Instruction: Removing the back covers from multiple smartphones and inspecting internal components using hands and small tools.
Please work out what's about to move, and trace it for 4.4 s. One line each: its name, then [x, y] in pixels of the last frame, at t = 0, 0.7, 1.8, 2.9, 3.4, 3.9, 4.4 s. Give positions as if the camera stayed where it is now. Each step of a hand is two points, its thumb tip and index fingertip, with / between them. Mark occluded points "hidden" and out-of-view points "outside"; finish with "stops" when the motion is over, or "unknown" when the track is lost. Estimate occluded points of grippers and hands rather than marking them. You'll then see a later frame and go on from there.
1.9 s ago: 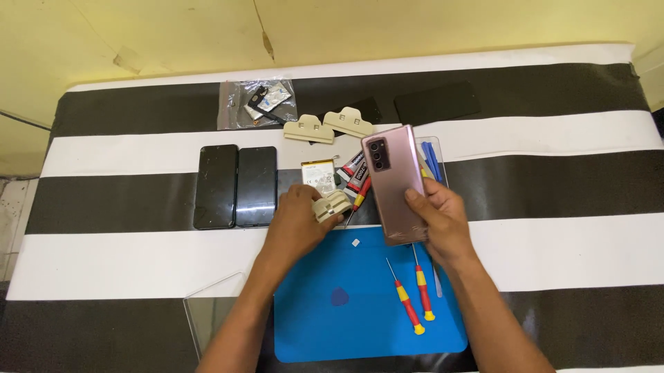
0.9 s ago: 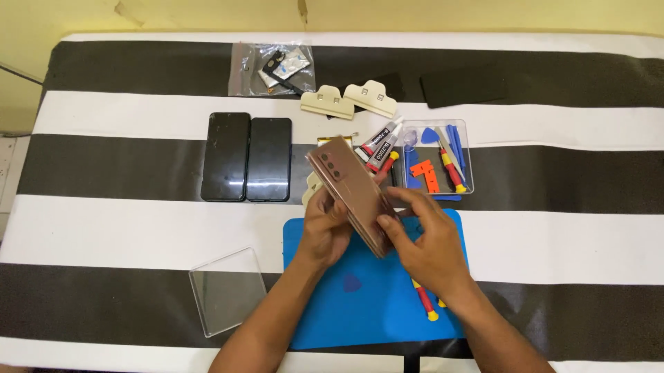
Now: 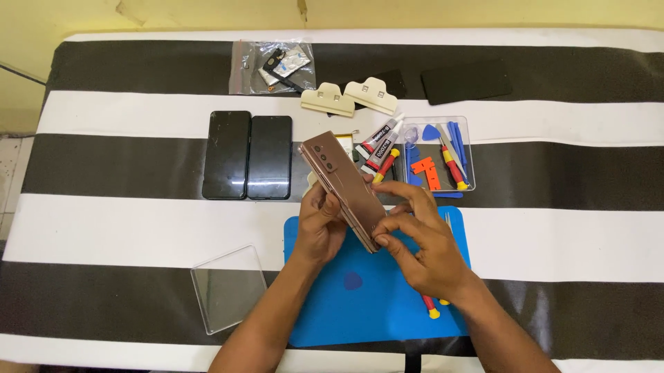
rose-bronze foldable phone: [345, 192] [379, 225] [355, 209] [335, 279] [348, 277] [339, 287] [339, 287]
black SIM card tray: hidden hidden [427, 222] [427, 222] [427, 222] [416, 222] [405, 223]
left hand: [331, 188]/[349, 163] [364, 240]/[384, 204] [341, 204]/[363, 177] [341, 279]/[320, 228] [364, 267]/[328, 220] [280, 173]/[246, 147] [289, 165]/[262, 146]
right hand: [378, 230]/[373, 237] [391, 225]/[388, 228] [479, 173]/[462, 183] [390, 277]/[387, 256] [422, 236]/[425, 209] [421, 229]/[423, 217] [407, 224]/[402, 222]

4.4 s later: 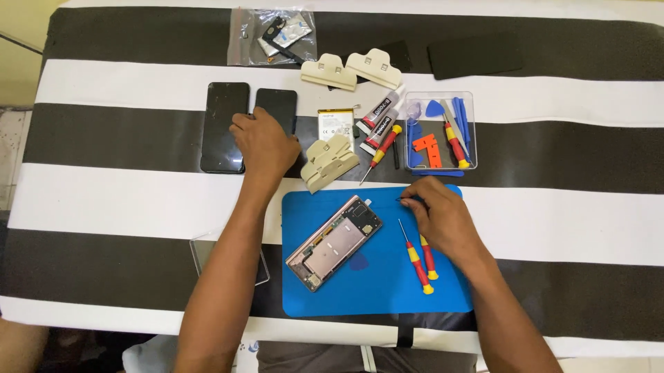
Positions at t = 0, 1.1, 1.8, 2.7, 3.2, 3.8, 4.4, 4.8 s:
blue Vivo smartphone: [274, 126] [288, 150] [325, 161] [338, 171] [335, 181] [330, 177] [337, 178] [337, 180]
black SIM card tray: [404, 199] [416, 189] [412, 188] [390, 208] [344, 231] [343, 230] [347, 226] [351, 227]
left hand: [288, 139]/[261, 119] [291, 158]/[295, 125] [330, 164]/[343, 118] [371, 188]/[303, 143] [371, 190]/[299, 163] [366, 183]/[296, 160] [372, 182]/[305, 161] [373, 187]/[302, 166]
right hand: [406, 200]/[401, 198] [420, 192]/[416, 184] [430, 189]/[419, 175] [392, 218]/[390, 207] [347, 259]/[362, 248] [353, 259]/[358, 246] [358, 251]/[362, 240] [361, 249]/[368, 241]

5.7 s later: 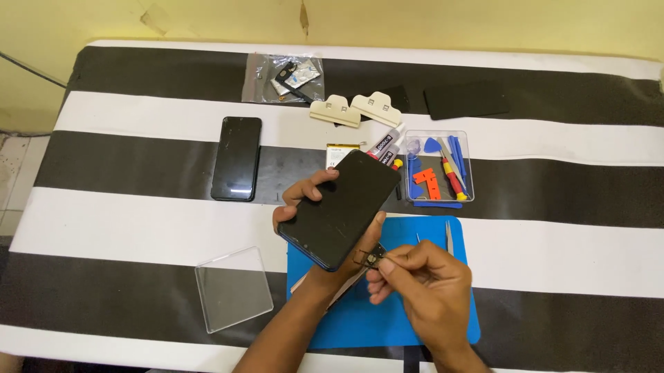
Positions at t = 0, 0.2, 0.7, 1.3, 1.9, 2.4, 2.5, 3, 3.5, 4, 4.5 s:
blue Vivo smartphone: [338, 210] [334, 212] [330, 213] [328, 213] [330, 209] [329, 208] [331, 210] [341, 211] [361, 216] [362, 217] [353, 213]
black SIM card tray: [367, 259] [361, 260] [359, 265] [366, 262] [362, 257] [360, 258] [362, 260] [353, 261] [358, 255] [358, 250] [365, 236]
left hand: [378, 218]/[307, 206] [374, 220]/[301, 213] [375, 219]/[301, 219] [375, 210]/[302, 234] [374, 210]/[305, 224] [373, 209]/[303, 227] [359, 207]/[308, 229] [376, 226]/[310, 205] [369, 217]/[342, 191] [373, 228]/[341, 188] [379, 216]/[331, 187]
right hand: [382, 262]/[386, 272] [376, 260]/[383, 276] [375, 265]/[393, 283] [382, 259]/[399, 276] [370, 252]/[388, 266] [365, 252]/[381, 267] [366, 253]/[377, 270] [376, 258]/[384, 243] [363, 251]/[352, 227] [360, 250]/[353, 228] [367, 244]/[372, 236]

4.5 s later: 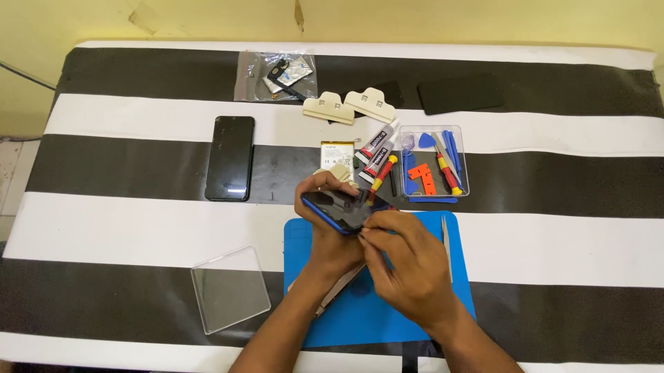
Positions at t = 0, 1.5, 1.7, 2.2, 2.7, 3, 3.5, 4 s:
blue Vivo smartphone: [348, 210] [333, 217] [339, 225] [341, 227] [342, 229] stops
black SIM card tray: [360, 233] [374, 202] [383, 205] [379, 204] [380, 211] stops
left hand: [374, 213]/[325, 184] [359, 221]/[314, 155] [370, 226]/[330, 164] [369, 233]/[328, 170] [368, 235]/[328, 171] [369, 237]/[330, 173] stops
right hand: [362, 241]/[367, 233] [387, 200]/[384, 212] [398, 208]/[394, 203] [391, 214]/[388, 213] [397, 214]/[390, 220] [396, 217]/[386, 221] [396, 219]/[389, 227] [396, 217]/[389, 227]

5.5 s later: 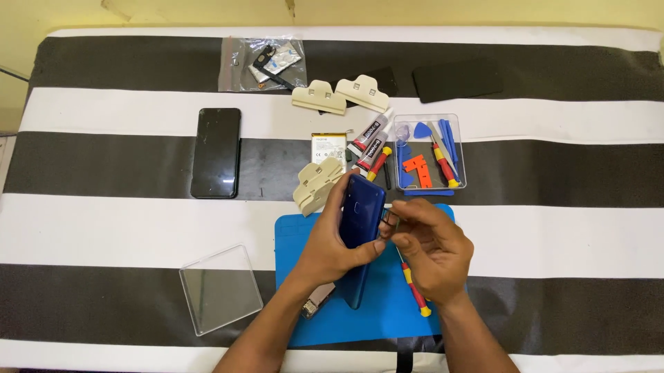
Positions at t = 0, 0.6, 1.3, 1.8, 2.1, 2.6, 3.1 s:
black SIM card tray: [389, 216] [382, 218] [382, 214] [400, 227] [390, 227] [391, 223] [386, 215]
left hand: [386, 246]/[355, 170] [376, 243]/[344, 161] [378, 241]/[343, 161] [371, 244]/[359, 173] [380, 243]/[348, 167] [378, 243]/[344, 163] [374, 241]/[339, 164]
right hand: [392, 231]/[397, 202] [393, 230]/[391, 217] [395, 221]/[392, 212] [413, 237]/[418, 247] [401, 236]/[409, 253] [400, 231]/[416, 252] [388, 220]/[393, 235]

